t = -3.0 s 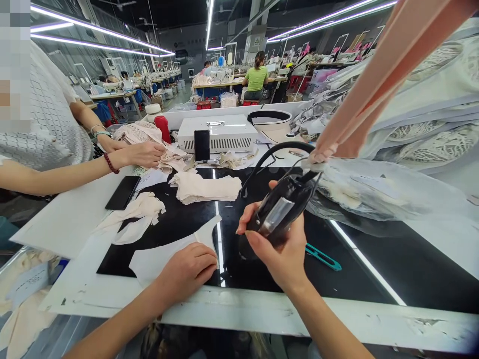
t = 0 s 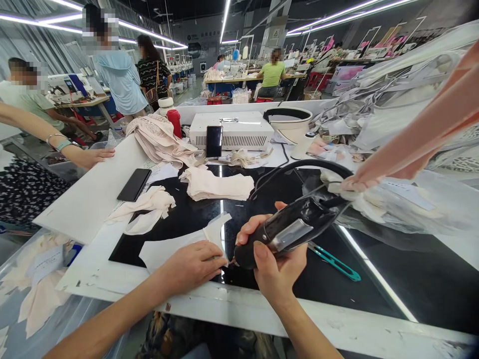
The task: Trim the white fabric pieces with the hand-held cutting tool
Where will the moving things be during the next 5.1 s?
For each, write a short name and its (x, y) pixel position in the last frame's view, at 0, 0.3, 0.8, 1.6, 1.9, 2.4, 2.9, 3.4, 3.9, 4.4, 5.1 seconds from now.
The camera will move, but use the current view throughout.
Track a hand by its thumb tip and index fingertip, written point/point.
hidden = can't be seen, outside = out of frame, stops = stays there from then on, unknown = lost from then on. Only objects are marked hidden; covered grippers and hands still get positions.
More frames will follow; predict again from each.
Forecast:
black hand-held cutting tool: (289, 229) (289, 228) (290, 225) (286, 226) (283, 223) (282, 225) (304, 218) (315, 213) (309, 216) (309, 215) (311, 209)
white fabric piece: (180, 249) (180, 249) (180, 249) (180, 249) (180, 249) (180, 249) (187, 260) (180, 263) stops
left hand: (221, 269)/(227, 264) (221, 268)/(226, 263) (219, 268)/(226, 264) (221, 269)/(227, 264) (221, 270)/(227, 265) (221, 270)/(227, 265) (217, 304)/(224, 300) (234, 250)/(233, 253) (238, 248)/(233, 256) (242, 250)/(240, 257) (241, 251)/(239, 257)
right hand: (251, 237)/(277, 206) (253, 237)/(277, 207) (254, 233)/(277, 207) (253, 233)/(275, 208) (249, 231)/(266, 220) (246, 232)/(264, 221) (259, 227)/(288, 210) (273, 218)/(296, 205) (266, 222)/(292, 208) (270, 220)/(292, 207) (272, 213)/(295, 202)

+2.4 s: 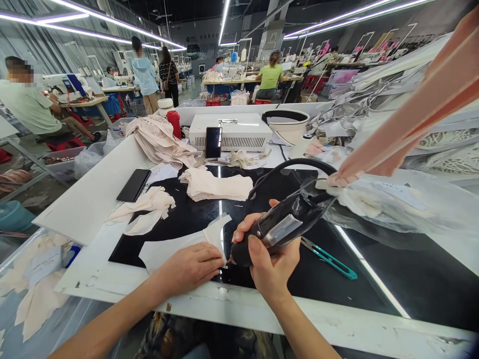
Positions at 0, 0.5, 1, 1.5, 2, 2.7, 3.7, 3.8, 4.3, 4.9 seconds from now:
black hand-held cutting tool: (281, 224) (302, 217) (312, 213) (306, 215) (307, 215) (309, 208) (314, 213) (308, 215) stops
white fabric piece: (180, 249) (187, 260) (179, 263) (180, 264) (180, 263) (180, 263) stops
left hand: (221, 270)/(227, 265) (217, 303)/(224, 299) (233, 250)/(233, 252) (237, 247)/(233, 255) (241, 249)/(239, 257) (240, 250)/(238, 257) (239, 253)/(241, 254) (240, 253)/(241, 254) (229, 259)/(233, 262) (225, 261)/(230, 264)
right hand: (246, 231)/(264, 220) (258, 226)/(287, 209) (272, 217)/(294, 205) (266, 221)/(291, 208) (269, 219)/(291, 207) (271, 212)/(294, 202) (274, 217)/(294, 206) (272, 219)/(291, 209) (272, 223)/(294, 211) (271, 220)/(294, 205)

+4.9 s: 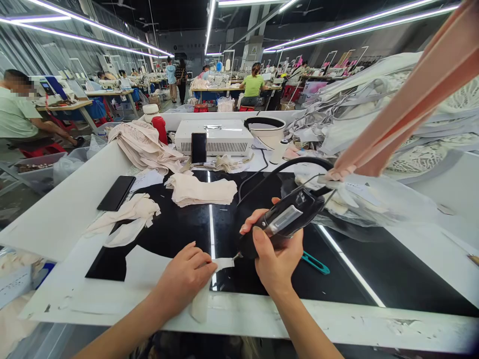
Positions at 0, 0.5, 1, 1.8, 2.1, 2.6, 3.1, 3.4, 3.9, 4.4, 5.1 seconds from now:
black hand-held cutting tool: (283, 218) (282, 218) (275, 215) (275, 218) (277, 218) (270, 223) (269, 222) (283, 226) (280, 228) (288, 241) (291, 250)
left hand: (210, 266)/(215, 268) (208, 267)/(216, 269) (207, 267)/(217, 269) (207, 268)/(217, 269) (207, 268)/(217, 270) (209, 269)/(217, 269) (208, 268)/(217, 269) (206, 267)/(217, 268) (203, 267)/(214, 264) (192, 270)/(209, 263) (195, 266)/(210, 263)
right hand: (249, 222)/(268, 208) (248, 222)/(270, 204) (245, 221)/(262, 204) (245, 220)/(263, 203) (246, 221)/(262, 206) (241, 230)/(257, 209) (241, 230)/(258, 209) (252, 229)/(273, 208) (247, 231)/(268, 210) (249, 239)/(276, 221) (247, 246)/(277, 228)

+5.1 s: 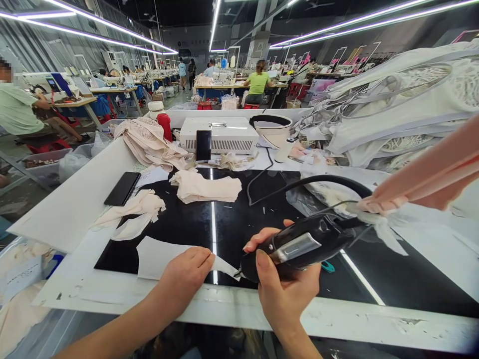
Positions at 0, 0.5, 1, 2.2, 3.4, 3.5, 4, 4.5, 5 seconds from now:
black hand-held cutting tool: (299, 246) (297, 246) (273, 223) (269, 232) (254, 217) (253, 214) (283, 222) (292, 236) (292, 238)
white fabric piece: (172, 259) (177, 260) (180, 260) (178, 260) (180, 260) (179, 257) (193, 258) (190, 259) (189, 261)
left hand: (200, 261)/(215, 259) (225, 299)/(224, 267) (226, 302)/(225, 267) (216, 301)/(215, 272) (223, 300)/(217, 268) (214, 284)/(213, 266) (204, 270)/(207, 258) (205, 268)/(212, 270) (220, 279)/(227, 277)
right hand: (254, 242)/(285, 225) (253, 243)/(281, 223) (240, 225)/(261, 204) (236, 231)/(258, 211) (225, 216)/(246, 199) (224, 214)/(245, 197) (250, 222)/(272, 202) (258, 235)/(279, 213) (254, 240)/(278, 216)

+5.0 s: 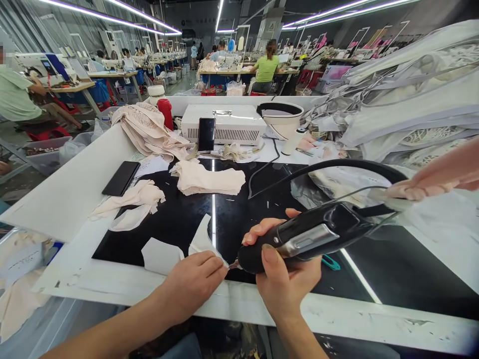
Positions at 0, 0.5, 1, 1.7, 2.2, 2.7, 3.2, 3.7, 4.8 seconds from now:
black hand-held cutting tool: (303, 237) (301, 238) (294, 228) (274, 219) (266, 216) (267, 218) (267, 218) (255, 211) (247, 208)
white fabric piece: (189, 253) (189, 253) (188, 253) (188, 251) (189, 251) (192, 254) (194, 257) (195, 254) (203, 263)
left hand: (220, 273)/(227, 270) (216, 272)/(225, 266) (211, 270)/(224, 267) (210, 272)/(225, 266) (213, 272)/(225, 267) (212, 267)/(214, 259) (202, 265)/(211, 257) (204, 265)/(212, 258) (195, 245)/(207, 245)
right hand: (260, 237)/(288, 212) (260, 238)/(287, 212) (259, 228)/(283, 205) (246, 221)/(268, 200) (240, 217)/(263, 197) (238, 220)/(262, 199) (239, 222)/(263, 201) (235, 214)/(257, 192) (228, 213)/(248, 193)

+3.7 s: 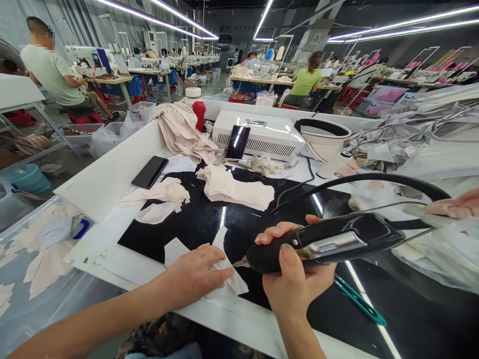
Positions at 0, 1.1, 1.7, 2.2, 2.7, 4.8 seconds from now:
black hand-held cutting tool: (322, 244) (311, 239) (322, 238) (315, 227) (305, 222) outside
white fabric piece: (213, 263) (219, 275) (216, 274) (217, 272) (217, 273) (237, 268)
left hand: (221, 277)/(231, 272) (213, 254)/(225, 257) (198, 248)/(220, 258) (199, 249)/(222, 257) (197, 249)/(223, 257) (243, 269)/(251, 271)
right hand: (279, 237)/(307, 219) (270, 234)/(296, 217) (269, 235)/(292, 221) (264, 225)/(289, 212) (262, 222)/(283, 211) (242, 235)/(216, 260)

